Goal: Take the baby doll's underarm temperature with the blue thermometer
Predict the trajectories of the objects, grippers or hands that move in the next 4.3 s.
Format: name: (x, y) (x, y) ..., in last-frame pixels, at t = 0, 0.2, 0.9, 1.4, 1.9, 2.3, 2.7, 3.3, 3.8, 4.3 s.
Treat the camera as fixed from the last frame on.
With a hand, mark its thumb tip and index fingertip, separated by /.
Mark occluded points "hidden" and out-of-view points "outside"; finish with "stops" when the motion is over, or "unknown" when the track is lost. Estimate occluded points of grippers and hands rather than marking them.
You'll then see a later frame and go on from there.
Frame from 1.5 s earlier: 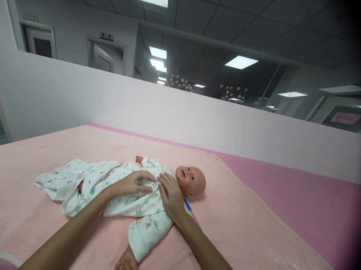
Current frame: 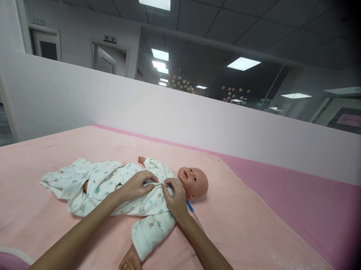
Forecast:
left hand: (155, 184)/(160, 184) (154, 182)/(160, 182) (152, 184)/(162, 178) (153, 182)/(159, 179) (156, 180)/(159, 182) (156, 185)/(158, 185) (149, 190)/(154, 180) (141, 187)/(139, 187) (142, 185)/(144, 183) (137, 184)/(142, 184)

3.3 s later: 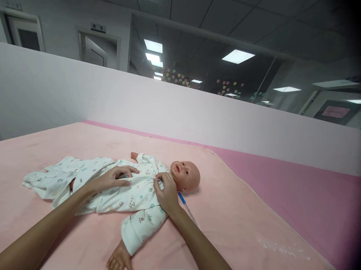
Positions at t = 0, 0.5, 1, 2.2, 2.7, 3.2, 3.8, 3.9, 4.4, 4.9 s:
blue-tipped thermometer: (187, 207) (187, 207) (187, 207) (187, 207) (187, 207) (187, 207) (187, 207) (187, 207) (189, 212) (195, 213)
left hand: (131, 183)/(131, 183) (132, 180)/(135, 179) (128, 180)/(133, 179) (128, 174)/(127, 178) (131, 181)/(133, 181) (130, 179)/(132, 175) (149, 161)/(145, 167) (155, 162)/(153, 167) (164, 180)/(165, 180) (164, 180)/(165, 180)
right hand: (157, 180)/(155, 181) (158, 180)/(156, 181) (157, 179)/(156, 181) (156, 179)/(155, 180) (157, 179)/(155, 181) (158, 179)/(157, 177) (195, 216)/(197, 210) (201, 224)/(204, 222) (200, 229)/(201, 232) (216, 224)/(214, 224)

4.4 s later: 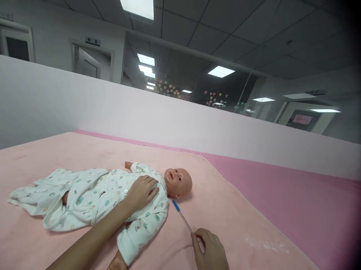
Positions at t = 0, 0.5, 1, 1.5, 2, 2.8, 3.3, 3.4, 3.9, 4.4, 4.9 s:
blue-tipped thermometer: (183, 217) (188, 216) (187, 201) (184, 177) (250, 178) (182, 205) (166, 191) (161, 191) (215, 147) (192, 190) (182, 209)
left hand: (158, 187)/(159, 187) (158, 187)/(159, 187) (159, 186)/(159, 188) (157, 187)/(159, 188) (159, 187)/(159, 187) (159, 186)/(159, 188) (150, 185)/(160, 191) (147, 184)/(157, 193) (136, 166)/(145, 167) (138, 163)/(145, 168) (160, 186)/(163, 186)
right hand: (194, 233)/(194, 236) (207, 226)/(206, 226) (201, 171)/(196, 174) (208, 170)/(205, 174) (234, 173)/(236, 175) (203, 181)/(197, 187) (182, 181)/(180, 192) (177, 179)/(173, 189) (193, 134)/(183, 157) (164, 177)/(169, 197) (191, 227)/(181, 214)

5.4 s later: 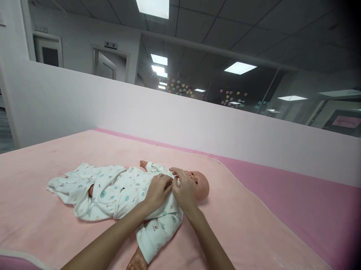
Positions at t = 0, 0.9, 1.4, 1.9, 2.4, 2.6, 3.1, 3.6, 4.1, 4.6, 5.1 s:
white patterned baby onesie: (125, 193) (133, 194) (133, 191) (133, 189) (126, 195) stops

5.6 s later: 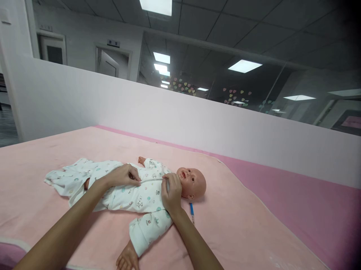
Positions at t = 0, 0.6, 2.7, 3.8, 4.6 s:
left hand: (140, 185)/(139, 186) (140, 180)/(138, 183) (149, 166)/(155, 148) (156, 163)/(157, 164) (153, 161)/(156, 151)

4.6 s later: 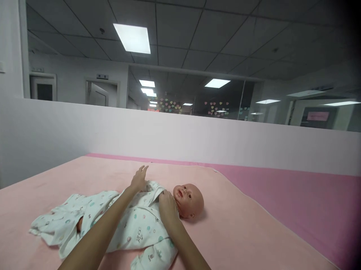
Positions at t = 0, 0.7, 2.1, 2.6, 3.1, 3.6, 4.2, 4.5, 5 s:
left hand: (148, 183)/(151, 172) (152, 195)/(150, 186) stops
right hand: (165, 198)/(159, 199) (166, 195)/(161, 197) (203, 192)/(197, 183) (200, 189)/(194, 186) (195, 187)/(191, 184) (196, 187)/(192, 184) (196, 187)/(192, 184) (197, 186)/(196, 180) (197, 190)/(195, 184)

